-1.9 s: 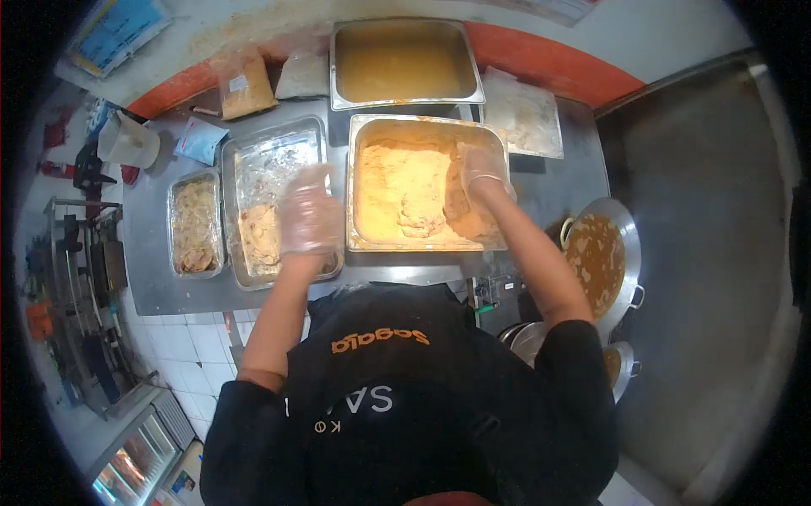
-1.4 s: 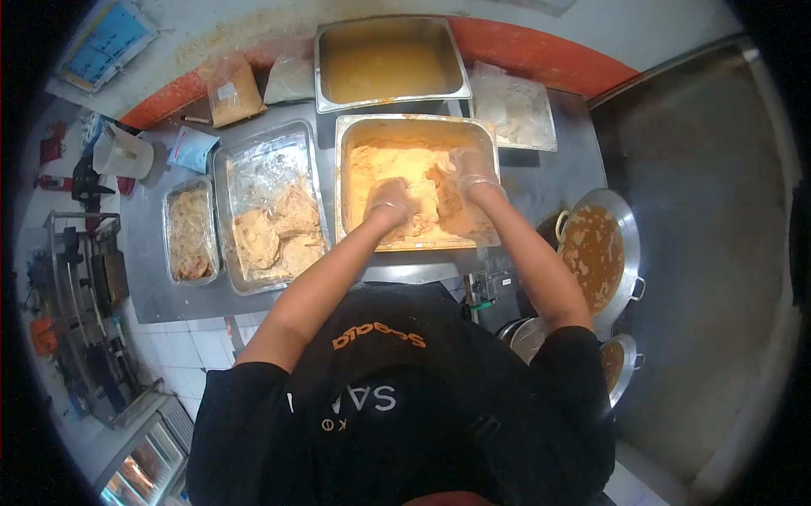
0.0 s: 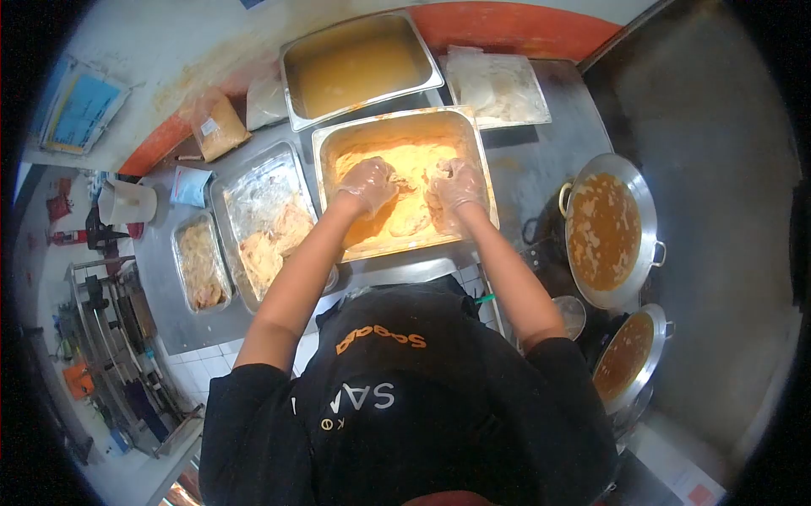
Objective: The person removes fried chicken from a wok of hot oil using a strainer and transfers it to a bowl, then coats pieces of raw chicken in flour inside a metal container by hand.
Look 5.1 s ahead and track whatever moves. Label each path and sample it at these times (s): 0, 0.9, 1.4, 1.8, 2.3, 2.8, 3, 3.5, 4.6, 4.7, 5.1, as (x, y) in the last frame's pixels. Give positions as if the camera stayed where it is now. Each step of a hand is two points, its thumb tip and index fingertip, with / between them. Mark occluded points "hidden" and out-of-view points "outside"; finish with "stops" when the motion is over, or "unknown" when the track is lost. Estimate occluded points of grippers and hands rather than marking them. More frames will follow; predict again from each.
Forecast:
raw chicken piece: (393, 185) (392, 165) (380, 167) (354, 146) (336, 73) (338, 72) (339, 71) (334, 47) (356, 182) stops
raw chicken piece: (433, 185) (407, 164) (400, 160) (414, 145) (353, 67) (357, 62) (359, 60) (356, 38) (394, 164) stops
left hand: (395, 185)/(385, 181) (395, 180)/(393, 176) (377, 172)/(375, 172) (340, 140)/(335, 143) (324, 69)/(321, 64) (329, 85)/(329, 83) (327, 66)/(324, 67) (322, 34)/(315, 40) (387, 210)/(389, 204) (390, 225)/(393, 220) (396, 222)/(395, 218)
right hand: (437, 179)/(445, 169) (400, 176)/(408, 174) (395, 166)/(401, 161) (409, 138)/(407, 135) (348, 72)/(349, 65) (354, 75)/(364, 74) (358, 59)/(361, 56) (359, 30)/(358, 15) (435, 175)/(428, 169) (437, 181)/(434, 177) (440, 189)/(439, 184)

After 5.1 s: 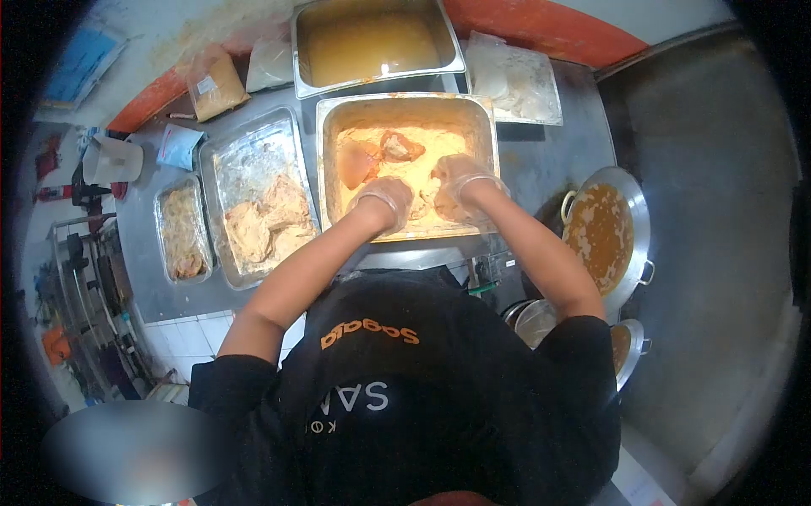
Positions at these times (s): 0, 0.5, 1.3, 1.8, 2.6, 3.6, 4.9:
raw chicken piece: hidden (407, 207) (399, 183) (404, 165) (373, 107) (359, 54) (383, 188)
raw chicken piece: hidden (432, 197) (434, 183) (423, 167) (425, 103) (396, 55) (408, 165)
left hand: (396, 208)/(395, 204) (403, 208)/(399, 205) (400, 183)/(390, 188) (401, 186)/(392, 183) (362, 101)/(358, 101) (349, 37)/(347, 39) (353, 171)/(350, 152)
right hand: (446, 179)/(444, 173) (436, 179)/(441, 168) (439, 176)/(447, 168) (423, 179)/(428, 172) (448, 95)/(444, 73) (401, 29)/(406, 30) (454, 143)/(450, 123)

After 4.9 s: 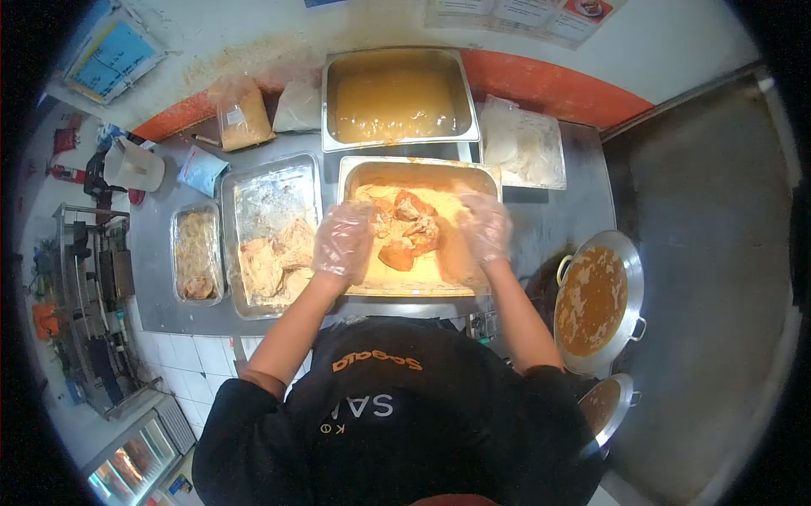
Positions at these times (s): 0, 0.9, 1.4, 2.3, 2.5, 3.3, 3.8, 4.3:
raw chicken piece: (258, 266) (258, 266) (265, 262) (345, 95) (378, 99) (388, 112) (389, 77) (379, 134)
raw chicken piece: (297, 250) (297, 251) (297, 252) (388, 94) (407, 100) (411, 111) (412, 78) (421, 127)
left hand: (372, 230)/(370, 212) (283, 242)/(276, 227) (244, 264)/(241, 259) (321, 95)/(315, 88) (364, 89)/(361, 85) (369, 94)/(371, 90) (372, 60)/(363, 59) (359, 123)/(354, 117)
right hand: (465, 214)/(463, 195) (486, 183)/(488, 168) (290, 256)/(294, 251) (399, 82)/(409, 77) (414, 85)/(420, 83) (416, 93)/(423, 88) (425, 63)/(431, 60) (441, 119)/(447, 106)

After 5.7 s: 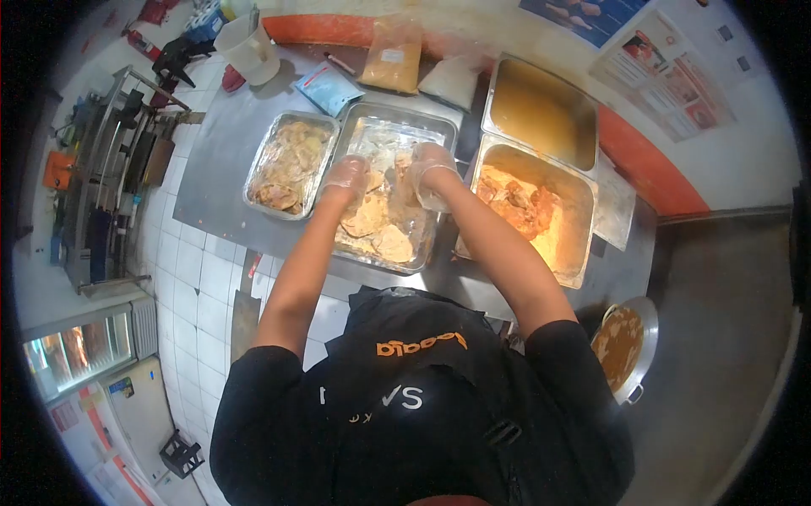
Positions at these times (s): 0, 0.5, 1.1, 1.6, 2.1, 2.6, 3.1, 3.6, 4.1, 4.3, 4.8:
raw chicken piece: (369, 181) (377, 162) (401, 138) (534, 114) (538, 107) (542, 100) (564, 134) hidden hidden hidden hidden
raw chicken piece: (404, 181) (414, 179) (451, 138) (556, 127) (561, 120) (565, 112) (574, 159) (542, 202) stops
raw chicken piece: (362, 216) (362, 216) (362, 216) (362, 216) (362, 216) (362, 216) (362, 216) (362, 216) (360, 215) (360, 216) (367, 194)
raw chicken piece: (393, 243) (393, 243) (393, 243) hidden hidden hidden hidden hidden (382, 242) (381, 238) (402, 216)
left hand: (365, 174)/(362, 171) (374, 162)/(379, 156) (391, 136)/(381, 129) (543, 103)/(535, 90) (517, 120)/(516, 117) (543, 89)/(543, 84) (568, 130)/(560, 117) (466, 206)/(481, 189) (341, 221)/(341, 216) (354, 212)/(348, 213) (356, 200)/(352, 196)
right hand: (418, 174)/(419, 167) (420, 170)/(430, 164) (472, 140)/(479, 129) (563, 114)/(570, 124) (544, 130)/(550, 128) (580, 109)/(588, 110) (596, 162)/(600, 153) (556, 189)/(556, 172) (385, 242)/(389, 235) (385, 242)/(389, 231) (408, 212)/(408, 202)

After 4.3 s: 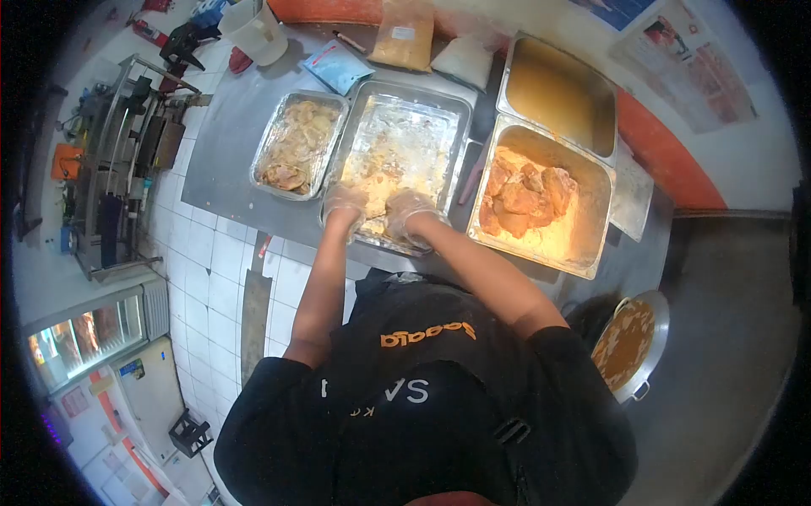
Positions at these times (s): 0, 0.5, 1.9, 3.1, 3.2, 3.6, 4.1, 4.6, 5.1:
raw chicken piece: (369, 196) (375, 174) hidden (540, 202) (539, 199) (539, 199) hidden hidden hidden
raw chicken piece: (390, 219) (412, 197) hidden (545, 216) (525, 228) (525, 228) hidden hidden hidden
left hand: (362, 192)/(357, 193) (364, 180)/(360, 176) (538, 95)/(533, 92) (527, 214)/(526, 196) (526, 191)/(528, 171) (524, 163)/(517, 160) (523, 184)/(522, 182) (502, 209)/(504, 210) (508, 197)/(499, 181)
right hand: (394, 223)/(398, 212) (418, 193)/(418, 182) (556, 114)/(559, 111) (564, 216)/(564, 208) (570, 206)/(574, 202) (578, 167)/(567, 174) (581, 188)/(572, 193) (562, 164)/(557, 171) (552, 184)/(544, 182)

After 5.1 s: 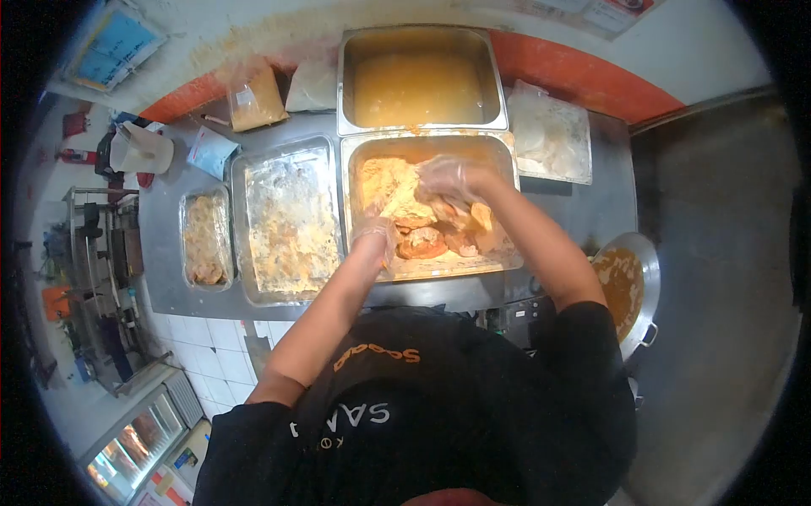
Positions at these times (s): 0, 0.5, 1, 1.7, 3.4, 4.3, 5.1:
left hand: (390, 218)/(382, 201) (398, 227)/(403, 225) (381, 221)/(375, 206) (390, 220)/(395, 218) (384, 237)/(394, 240) (382, 228)/(390, 222) (391, 225)/(394, 224)
right hand: (423, 190)/(419, 189) (430, 157)/(429, 170) (428, 202)/(428, 197) (429, 177)/(442, 177) (447, 178)/(446, 172) (464, 208)/(467, 198) (455, 225)/(457, 230)

